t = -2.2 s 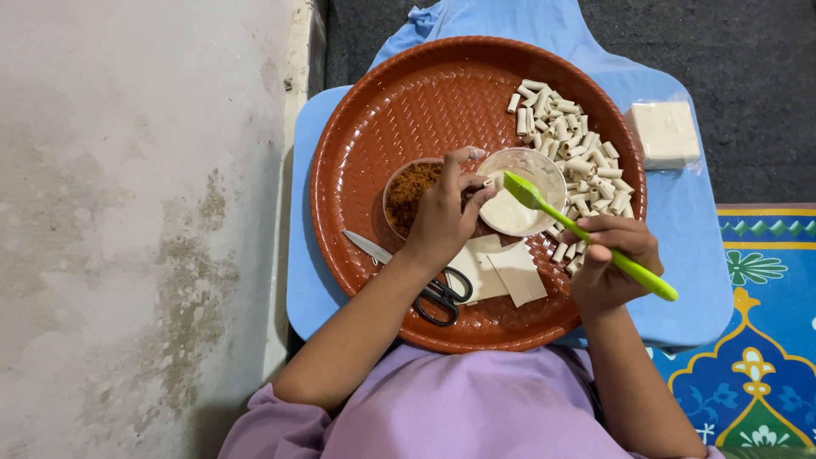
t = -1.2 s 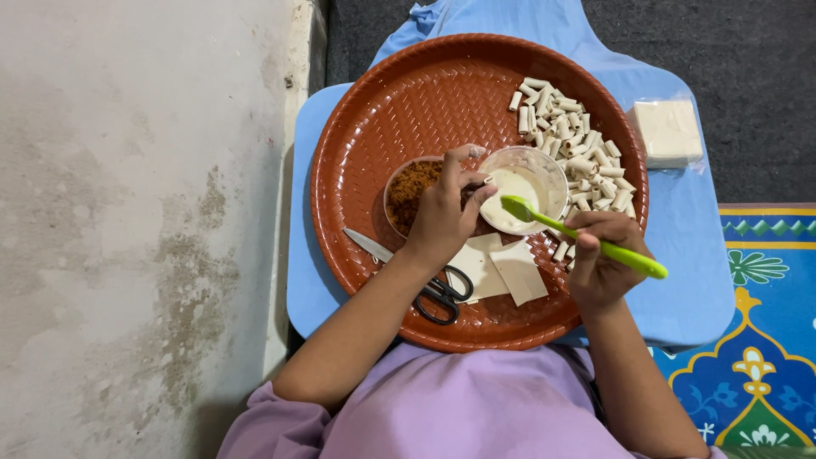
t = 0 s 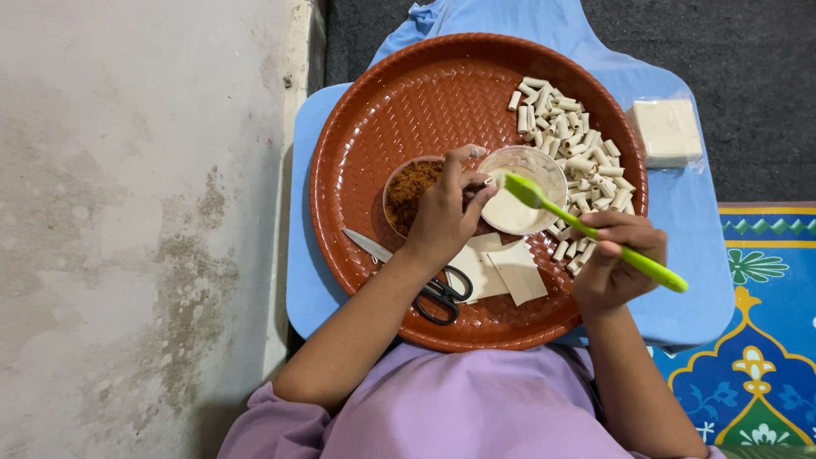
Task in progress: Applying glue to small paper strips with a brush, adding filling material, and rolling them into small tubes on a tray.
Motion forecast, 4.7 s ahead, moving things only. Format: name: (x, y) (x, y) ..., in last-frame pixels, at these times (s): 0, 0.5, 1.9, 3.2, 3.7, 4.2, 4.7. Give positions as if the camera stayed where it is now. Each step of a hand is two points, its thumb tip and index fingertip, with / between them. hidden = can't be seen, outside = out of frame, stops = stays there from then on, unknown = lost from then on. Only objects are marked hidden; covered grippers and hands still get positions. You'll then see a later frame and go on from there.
green silicone brush: (589, 231) (575, 196) stops
left hand: (488, 190)/(476, 151) (490, 188)/(465, 144) (490, 185)/(458, 145) (490, 179)/(461, 147) (494, 187)/(457, 147) (495, 187)/(464, 147) (498, 191)/(473, 147)
right hand: (607, 242)/(611, 231) (574, 192)/(633, 169) (508, 187)/(510, 193) (510, 185)/(519, 187) (517, 186)/(517, 188) (509, 186)/(520, 171) (510, 186)/(522, 183)

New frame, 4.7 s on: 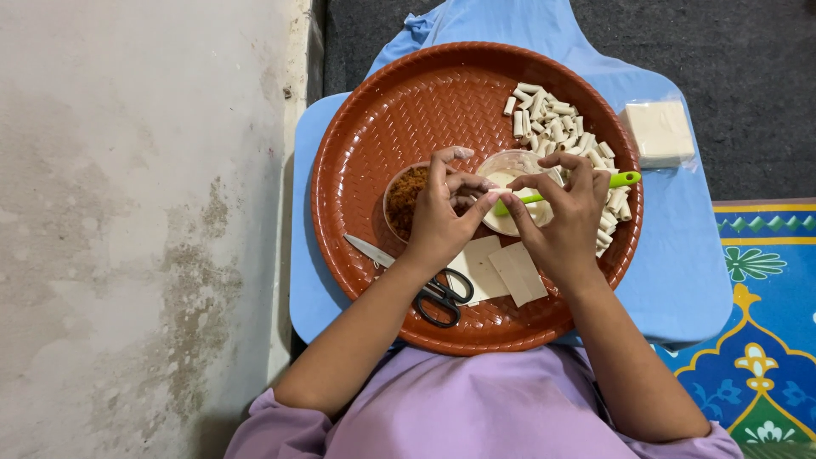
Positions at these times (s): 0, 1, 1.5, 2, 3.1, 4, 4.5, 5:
white wrapper strip: (515, 274) (515, 274) (515, 274) (515, 274) (515, 274) (496, 280) (419, 181) (391, 167)
left hand: (491, 196)/(465, 154) (491, 194)/(470, 158) (483, 191)/(464, 162) (492, 196)/(469, 162) (488, 192)/(478, 176) (484, 282)/(476, 250) (425, 208)/(424, 202) (394, 185)/(391, 175)
right hand: (502, 191)/(514, 188) (503, 192)/(511, 191) (494, 197)/(512, 182) (496, 198)/(507, 180) (597, 231)/(624, 208) (528, 280)/(523, 272) (484, 195)/(485, 169) (440, 207)/(439, 187)

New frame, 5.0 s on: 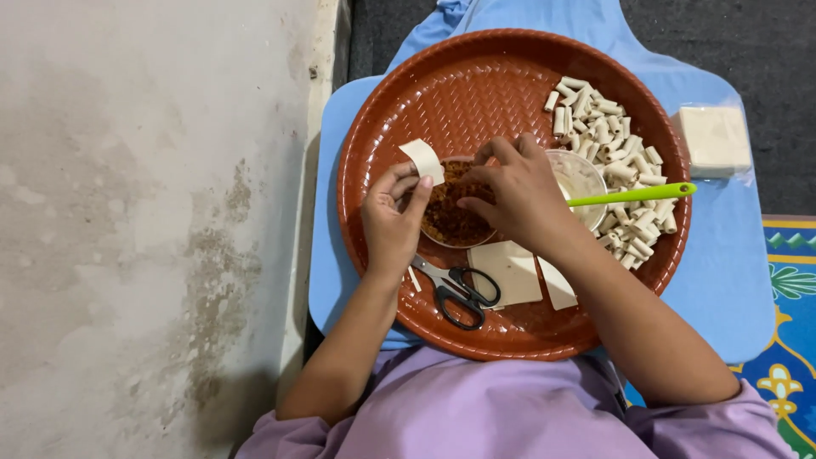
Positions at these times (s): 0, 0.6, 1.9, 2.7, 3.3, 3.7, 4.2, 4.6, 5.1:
white wrapper strip: (425, 159) (423, 160) (424, 161) (433, 168) (439, 170) stops
left hand: (426, 179)/(423, 168) (431, 182)/(419, 167) (432, 182)/(418, 166) (436, 184)/(424, 172) (439, 189)/(430, 174) (441, 190)/(428, 175) (439, 188)/(430, 174) (446, 191)/(432, 177) (444, 195)/(432, 179)
right hand: (469, 203)/(471, 182) (463, 199)/(466, 190) (475, 196)/(476, 183) (482, 185)/(482, 178) (460, 182)/(462, 180) (459, 182)/(463, 180) (460, 188)/(464, 181) stops

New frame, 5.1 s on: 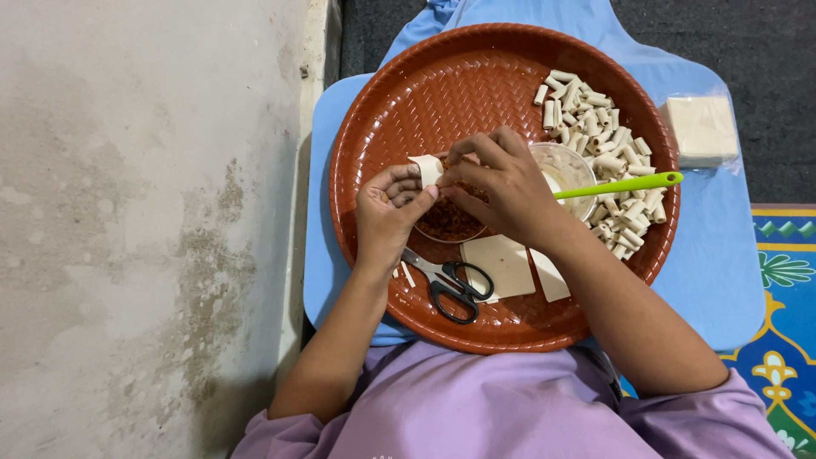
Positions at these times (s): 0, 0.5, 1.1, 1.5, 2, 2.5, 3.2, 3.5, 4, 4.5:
left hand: (434, 188)/(422, 172) (433, 183)/(418, 170) (433, 184)/(423, 169) (434, 186)/(425, 172) (432, 187)/(424, 172) (431, 187)/(425, 172) (434, 185)/(431, 180) (454, 200)/(439, 187) (435, 186)/(428, 183) (429, 185)/(424, 182)
right hand: (448, 186)/(451, 181) (466, 179)/(466, 175) (452, 182)/(454, 176) (453, 177)/(458, 178) (452, 186)/(460, 174) (450, 182)/(455, 180) (454, 186)/(456, 187) (458, 188)/(460, 185) (455, 181)/(455, 183) (451, 179)/(452, 183)

